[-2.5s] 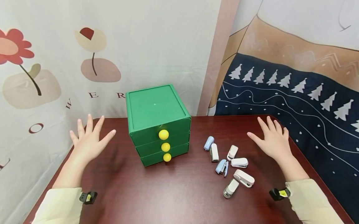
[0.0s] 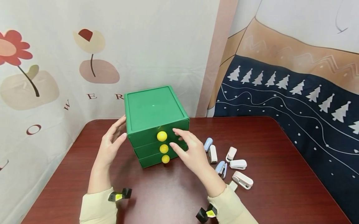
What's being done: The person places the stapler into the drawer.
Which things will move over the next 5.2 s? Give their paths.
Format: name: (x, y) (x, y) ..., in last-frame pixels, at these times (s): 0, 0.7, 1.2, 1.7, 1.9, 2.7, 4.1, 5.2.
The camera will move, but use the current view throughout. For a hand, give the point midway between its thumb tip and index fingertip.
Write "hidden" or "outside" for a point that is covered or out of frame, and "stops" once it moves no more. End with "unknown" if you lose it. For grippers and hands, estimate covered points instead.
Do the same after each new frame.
green drawer with yellow knob: (159, 134) (160, 133) (161, 137) (164, 147) (165, 150) (169, 166) stops
right hand: (167, 137) (155, 139) (157, 143) (161, 153) (162, 157) (167, 174) (204, 159) (207, 153)

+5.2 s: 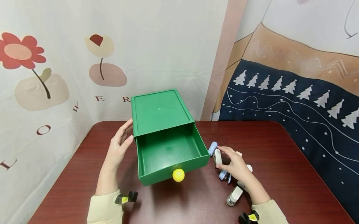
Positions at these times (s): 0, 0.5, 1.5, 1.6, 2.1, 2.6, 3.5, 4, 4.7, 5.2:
white mini stapler: (218, 158) (218, 158) (218, 156) (218, 155) (218, 151) (218, 141) (204, 136) (196, 140) (194, 145) (195, 146)
right hand: (212, 157) (211, 158) (212, 155) (212, 154) (212, 149) (212, 140) (199, 135) (190, 139) (187, 144) (201, 135)

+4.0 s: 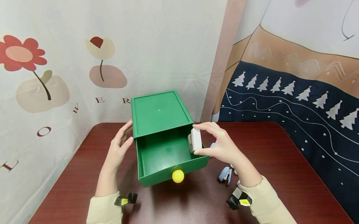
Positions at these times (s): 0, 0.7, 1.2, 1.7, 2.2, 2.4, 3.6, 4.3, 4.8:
right hand: (189, 140) (186, 144) (200, 136) (206, 139) (207, 144) (207, 145) (206, 149) (207, 147) (208, 140)

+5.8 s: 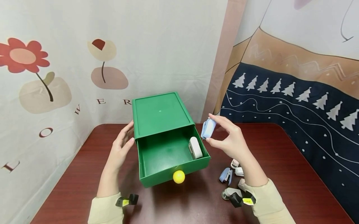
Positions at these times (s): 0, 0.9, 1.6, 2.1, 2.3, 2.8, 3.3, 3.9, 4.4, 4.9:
light blue mini stapler: (208, 129) (189, 142) (186, 151) (186, 154) stops
right hand: (203, 128) (184, 142) (182, 146) (197, 138) (204, 139) (222, 142) (231, 148) (235, 154) (233, 158) (232, 159)

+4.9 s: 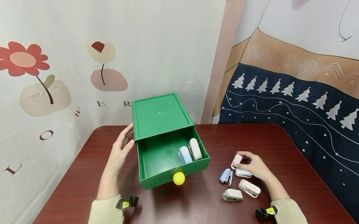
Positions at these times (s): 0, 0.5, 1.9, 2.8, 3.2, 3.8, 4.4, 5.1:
pale pink mini stapler: (237, 162) (237, 159) (225, 143) (193, 142) (181, 143) (175, 150) (176, 155) (176, 156)
right hand: (232, 160) (232, 156) (221, 140) (189, 143) (177, 144) (171, 151) (171, 156) (181, 143)

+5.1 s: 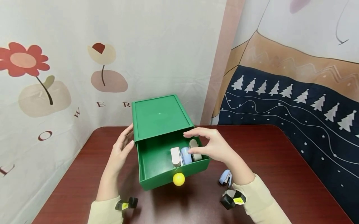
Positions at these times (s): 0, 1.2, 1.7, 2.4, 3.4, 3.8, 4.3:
right hand: (181, 144) (218, 155) (231, 163) (238, 169) (219, 172) (197, 183) (175, 184)

